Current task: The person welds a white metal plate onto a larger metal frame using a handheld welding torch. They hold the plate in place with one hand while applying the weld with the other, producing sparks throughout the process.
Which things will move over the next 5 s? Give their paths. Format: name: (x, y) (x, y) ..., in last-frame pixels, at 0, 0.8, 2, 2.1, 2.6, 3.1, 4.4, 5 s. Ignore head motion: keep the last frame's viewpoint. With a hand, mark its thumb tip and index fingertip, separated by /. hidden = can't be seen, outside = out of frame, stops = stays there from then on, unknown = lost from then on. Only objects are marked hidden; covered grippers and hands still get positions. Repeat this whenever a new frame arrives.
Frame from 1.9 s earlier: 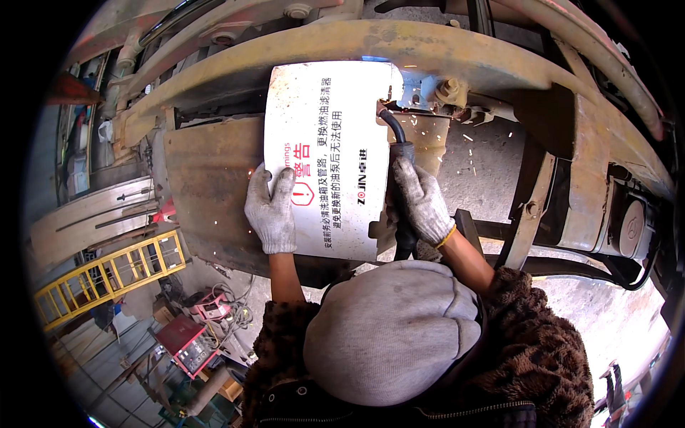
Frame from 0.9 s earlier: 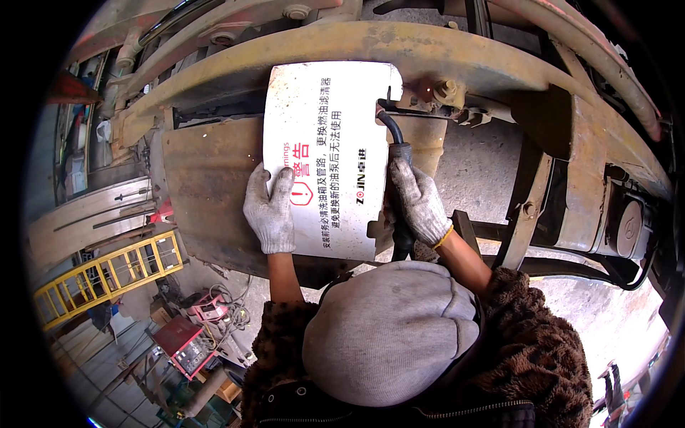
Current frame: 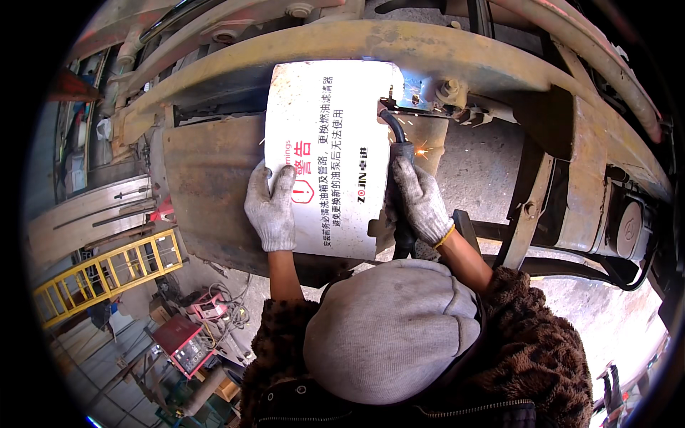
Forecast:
white sheet with printed warning: (327, 158) (292, 151) (284, 154) (286, 154) (307, 156) (324, 161) (322, 160) (316, 155)
left hand: (290, 169)/(270, 160) (254, 175)/(248, 166) (251, 181)/(247, 174) (252, 181)/(248, 174) (270, 178)/(257, 171) (288, 175)/(269, 167) (283, 174)/(266, 168) (279, 171)/(263, 165)

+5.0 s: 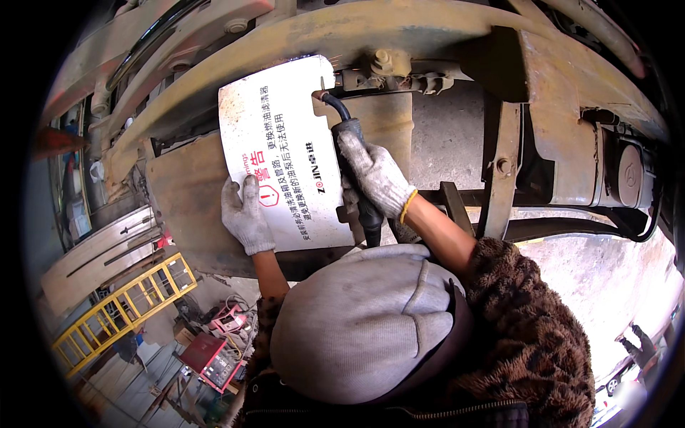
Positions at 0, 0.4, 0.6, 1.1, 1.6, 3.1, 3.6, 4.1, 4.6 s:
white sheet with printed warning: (283, 155) (266, 160) (258, 165) (275, 159) (294, 156) (292, 157) (258, 158) (279, 154) (287, 155)
welding torch with black handle: (348, 136) (365, 138) (364, 138) (355, 135) stops
left hand: (250, 178)/(237, 175) (235, 189)/(224, 188) (235, 193)/(223, 193) (243, 186)/(228, 181) (255, 175)/(240, 171) (255, 175)/(237, 169) (229, 184)/(214, 185) (244, 176)/(231, 174) (249, 175)/(233, 174)
right hand: (346, 135)/(347, 168) (365, 140)/(356, 163) (367, 138)/(352, 165) (361, 132)/(347, 162) (366, 131)/(350, 148) (360, 130)/(350, 160) stops

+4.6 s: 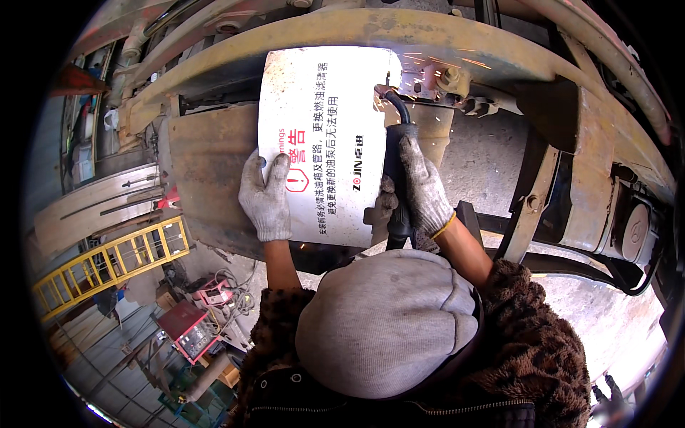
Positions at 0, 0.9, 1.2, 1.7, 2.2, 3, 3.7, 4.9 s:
white sheet with printed warning: (323, 144) (324, 144) (324, 144) (279, 144) (282, 142) (326, 149) (325, 150) (279, 147)
left hand: (281, 156)/(263, 152) (285, 155)/(263, 148) (286, 155)/(266, 147) (243, 171)/(232, 166) (246, 167)/(237, 163) (285, 162)/(266, 151) (285, 163)/(265, 152) (246, 171)/(236, 166)

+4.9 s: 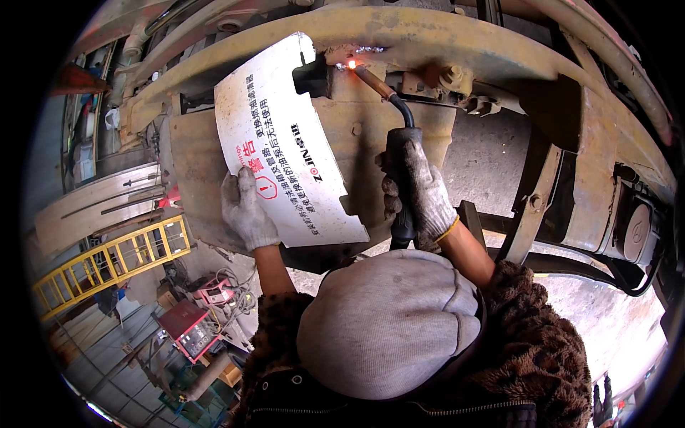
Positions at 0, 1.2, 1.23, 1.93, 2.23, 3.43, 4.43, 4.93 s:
white sheet with printed warning: (280, 146) (325, 150) (327, 150) (327, 150) (328, 149) (331, 140) (302, 141) (288, 142)
left hand: (247, 170)/(237, 165) (282, 162)/(265, 151) (283, 162)/(265, 151) (285, 159)/(267, 149) (286, 159)/(268, 148) (288, 150)/(269, 139) (259, 159)/(248, 153) (250, 162)/(240, 159)
right hand: (410, 143)/(384, 166) (408, 138)/(390, 163) (408, 138)/(390, 163) (409, 136)/(390, 161) (408, 138)/(386, 161) (411, 141)/(391, 146) (413, 140)/(387, 161) (411, 144)/(386, 165)

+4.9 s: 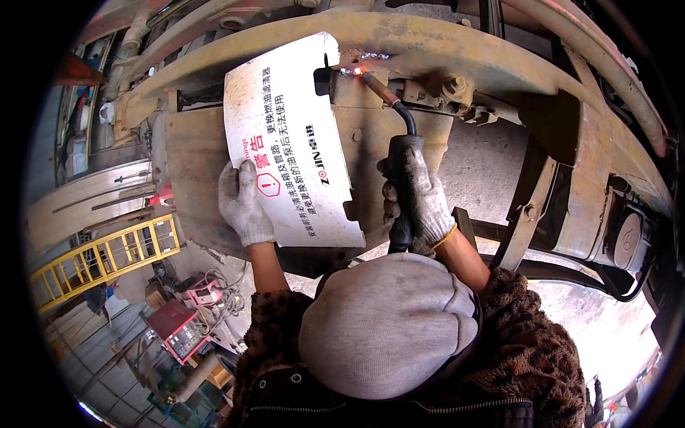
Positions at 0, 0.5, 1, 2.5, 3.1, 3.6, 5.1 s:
white sheet with printed warning: (287, 144) (306, 146) (320, 148) (327, 148) (327, 148) (329, 148) (233, 246)
welding torch with black handle: (405, 150) (402, 149) (403, 147) (404, 148) (405, 148) (404, 149) (384, 240)
left hand: (248, 163)/(237, 159) (265, 161)/(249, 153) (276, 159)/(258, 150) (283, 162)/(264, 153) (282, 159)/(264, 150) (286, 161)/(265, 150) (220, 277)/(233, 262)
right hand: (411, 151)/(385, 171) (407, 151)/(383, 171) (408, 150)/(386, 172) (411, 149)/(390, 173) (411, 147)/(393, 171) (411, 148)/(393, 171) (357, 240)/(385, 207)

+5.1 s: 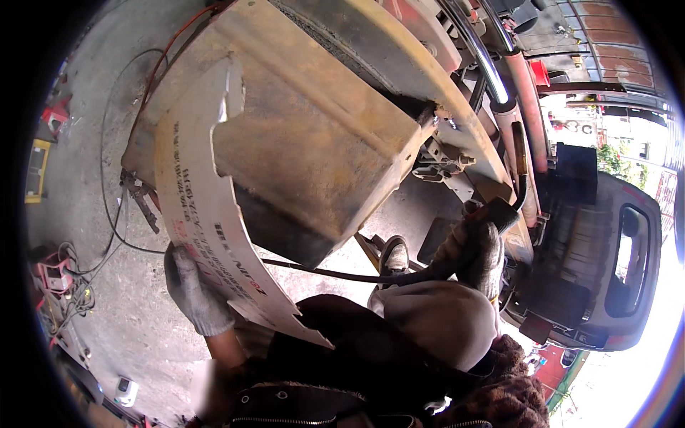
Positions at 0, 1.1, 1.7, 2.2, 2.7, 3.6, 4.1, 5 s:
white sheet with printed warning: (203, 209) (304, 164) (262, 161) (264, 137) (325, 125) (334, 129) (359, 127) (379, 121)
welding torch with black handle: (487, 223) (453, 193) (460, 226) (415, 212) (416, 157) (405, 149) (408, 153) (417, 160)
left hand: (175, 253)/(182, 235) (267, 151)/(268, 159) (258, 137)/(261, 158) (247, 123)/(257, 140) (271, 104)/(269, 107) (292, 98)/(286, 100) (330, 90)/(323, 91) (353, 83)/(345, 83)
right hand: (485, 219)/(467, 210) (450, 193)/(433, 185) (447, 228)/(440, 222) (398, 217)/(397, 219) (398, 163)/(405, 175) (389, 153)/(394, 168) (389, 154)/(390, 162) (391, 157)/(396, 161)

